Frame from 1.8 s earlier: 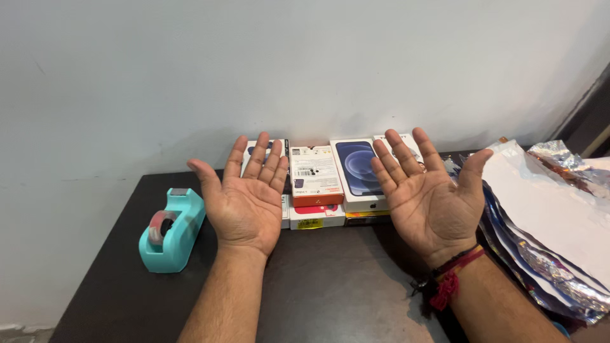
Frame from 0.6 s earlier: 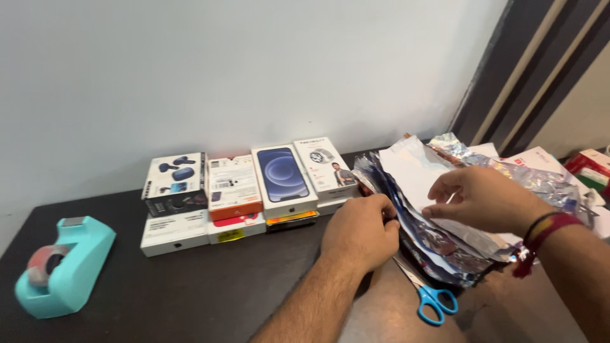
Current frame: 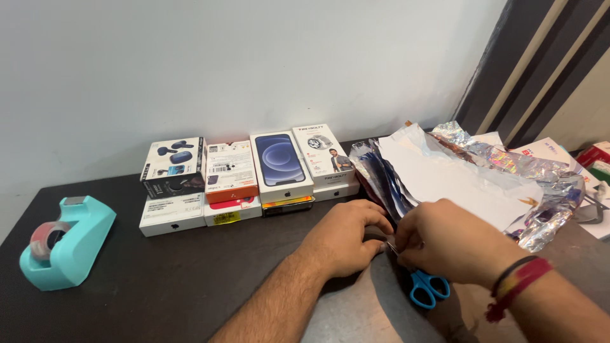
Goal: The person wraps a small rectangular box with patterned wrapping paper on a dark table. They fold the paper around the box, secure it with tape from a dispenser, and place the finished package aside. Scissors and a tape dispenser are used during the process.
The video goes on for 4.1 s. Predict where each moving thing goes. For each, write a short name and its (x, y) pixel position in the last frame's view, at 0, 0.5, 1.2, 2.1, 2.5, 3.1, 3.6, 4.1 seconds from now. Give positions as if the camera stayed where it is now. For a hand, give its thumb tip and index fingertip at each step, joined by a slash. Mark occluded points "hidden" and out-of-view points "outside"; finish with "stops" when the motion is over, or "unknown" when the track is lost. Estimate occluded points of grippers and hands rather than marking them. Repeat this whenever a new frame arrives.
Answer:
blue-handled scissors: (417, 276) (352, 237) (292, 208) (232, 167) (132, 189) (148, 201) (143, 201) (143, 201)
teal tape dispenser: (68, 244) (68, 244) (68, 244) (68, 244) (68, 244) (68, 244) (60, 254) (86, 247)
left hand: (381, 249)/(388, 235) (334, 219)/(342, 205) (272, 185)/(278, 190) (243, 171)/(248, 183) (140, 192)/(120, 167) (148, 224)/(131, 202) (123, 262)/(122, 201) (109, 273)/(175, 218)
right hand: (402, 261)/(399, 250) (346, 213)/(340, 216) (295, 211)/(288, 199) (289, 203)/(284, 173) (288, 166)/(283, 141) (295, 176)/(295, 161) (297, 177)/(298, 156) (297, 178)/(295, 155)

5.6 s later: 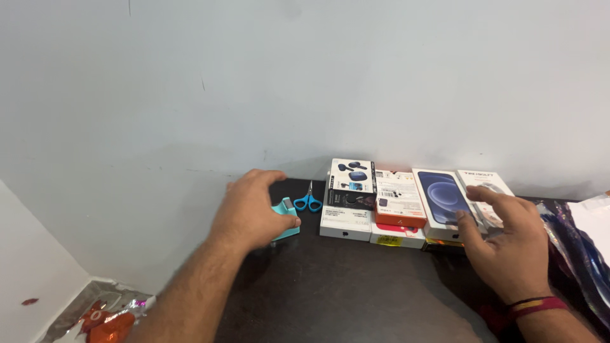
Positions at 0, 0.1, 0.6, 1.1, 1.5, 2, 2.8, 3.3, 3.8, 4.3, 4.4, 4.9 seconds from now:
purple patterned wrapping sheet with white back: (595, 227) (595, 227) (595, 227) outside outside outside (565, 196) (426, 245) (419, 294) (414, 295) (416, 296) (416, 289)
left hand: (293, 223)/(280, 175) (307, 201)/(303, 169) (502, 253)/(500, 242) (594, 312)/(575, 287) (597, 314)/(593, 260) outside/(587, 276) (442, 216)/(449, 215) (362, 239)/(355, 226) (351, 244)/(349, 219) (331, 249)/(345, 227) (337, 248)/(349, 220) (365, 301)/(379, 248)
right hand: (462, 216)/(469, 191) (466, 213)/(474, 191) (575, 233)/(575, 235) (602, 294)/outside outside outside (530, 239)/(512, 215) (435, 271)/(441, 260) (442, 286)/(447, 271) (439, 311)/(446, 276) (441, 309)/(450, 279) (411, 222)/(420, 202)

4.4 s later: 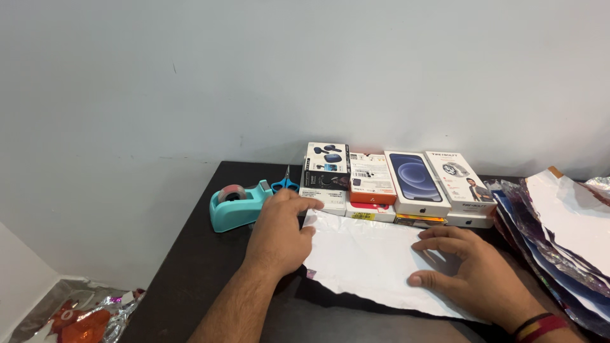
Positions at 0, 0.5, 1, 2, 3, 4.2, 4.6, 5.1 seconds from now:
purple patterned wrapping sheet with white back: (383, 265) (384, 260) (380, 264) (378, 268) (389, 271) (380, 271) (377, 270) (373, 272)
orange and white power bank box: (372, 177) (372, 177) (367, 188) (377, 254) (384, 263) (362, 257) stops
left hand: (311, 229)/(322, 202) (338, 277)/(351, 228) (336, 265)/(344, 225) (314, 255)/(293, 232) (324, 239)/(317, 233) (327, 229)/(329, 215) (338, 238)/(344, 208) (316, 214)/(319, 202)
right hand: (410, 282)/(418, 254) (381, 201)/(390, 183) (365, 219)/(366, 197) (383, 277)/(397, 224) (391, 299)/(395, 257) (381, 297)/(375, 252) stops

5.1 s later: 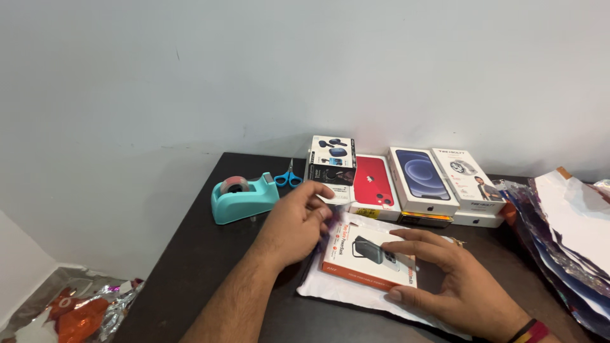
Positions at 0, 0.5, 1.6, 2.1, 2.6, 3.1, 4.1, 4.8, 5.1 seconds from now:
purple patterned wrapping sheet with white back: (382, 271) (386, 270) (411, 271) (405, 272) (406, 269) (405, 274) (403, 270) (408, 270) (399, 266)
orange and white power bank box: (370, 255) (375, 257) (392, 259) (385, 260) (386, 258) (385, 262) (386, 261) (392, 257) (384, 257)
left hand: (324, 210)/(328, 197) (345, 245)/(344, 227) (368, 267)/(350, 231) (359, 266)/(346, 232) (359, 269)/(345, 233) (363, 267)/(337, 231) (292, 217)/(292, 206) (292, 212)/(296, 204) (334, 248)/(338, 230)
right hand: (391, 296)/(384, 248) (391, 296)/(382, 249) (412, 260)/(405, 247) (397, 252)/(396, 226) (406, 255)/(410, 259) (405, 258)/(388, 232) (352, 247)/(342, 238) (378, 226)/(381, 218) (393, 287)/(382, 251)

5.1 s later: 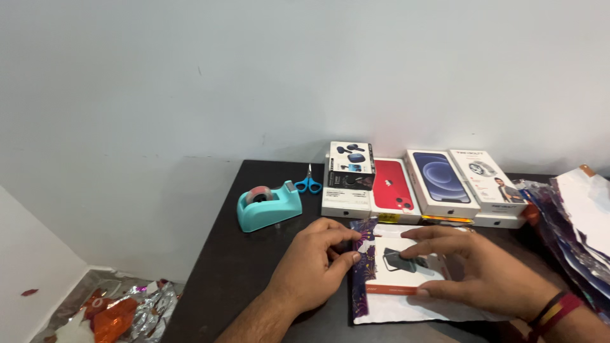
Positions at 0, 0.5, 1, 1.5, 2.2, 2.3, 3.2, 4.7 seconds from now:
left hand: (358, 257)/(360, 238) (378, 274)/(363, 237) (382, 278)/(365, 240) (379, 275)/(372, 237) (377, 277)/(372, 235) (380, 282)/(371, 236) (373, 294)/(368, 233) (366, 282)/(376, 233)
right hand: (417, 294)/(403, 258) (410, 268)/(400, 250) (383, 227)/(388, 241) (481, 218)/(476, 226) (483, 221)/(485, 213) (449, 222)/(446, 219) (383, 283)/(383, 259) (373, 310)/(369, 295)

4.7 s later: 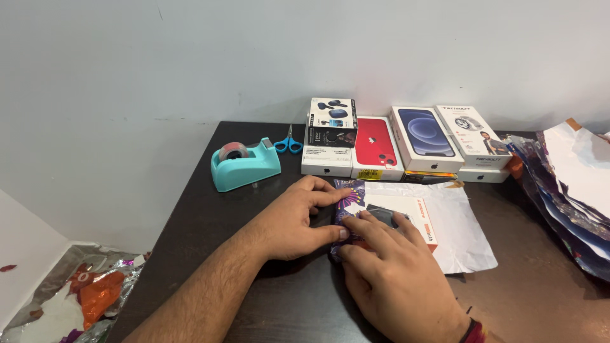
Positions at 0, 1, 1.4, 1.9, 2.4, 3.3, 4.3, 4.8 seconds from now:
teal tape dispenser: (245, 167) (245, 167) (245, 167) (245, 167) (245, 167) (245, 167) (245, 167) (258, 166)
purple patterned wrapping sheet with white back: (410, 227) (401, 214) (401, 213) (398, 213) (399, 215) (403, 222) stops
left hand: (344, 238)/(355, 191) (342, 244)/(350, 195) (337, 236)/(349, 193) (342, 228)/(345, 196) (339, 226)/(347, 197) (345, 231)/(350, 204) (227, 138)/(222, 136) (249, 132)/(263, 145)
right hand: (347, 262)/(343, 248) (358, 245)/(355, 227) (362, 246)/(363, 227) (429, 248)/(432, 238) (447, 241)/(443, 229) (353, 234)/(352, 224) (332, 153)/(333, 150) (276, 143)/(274, 144)

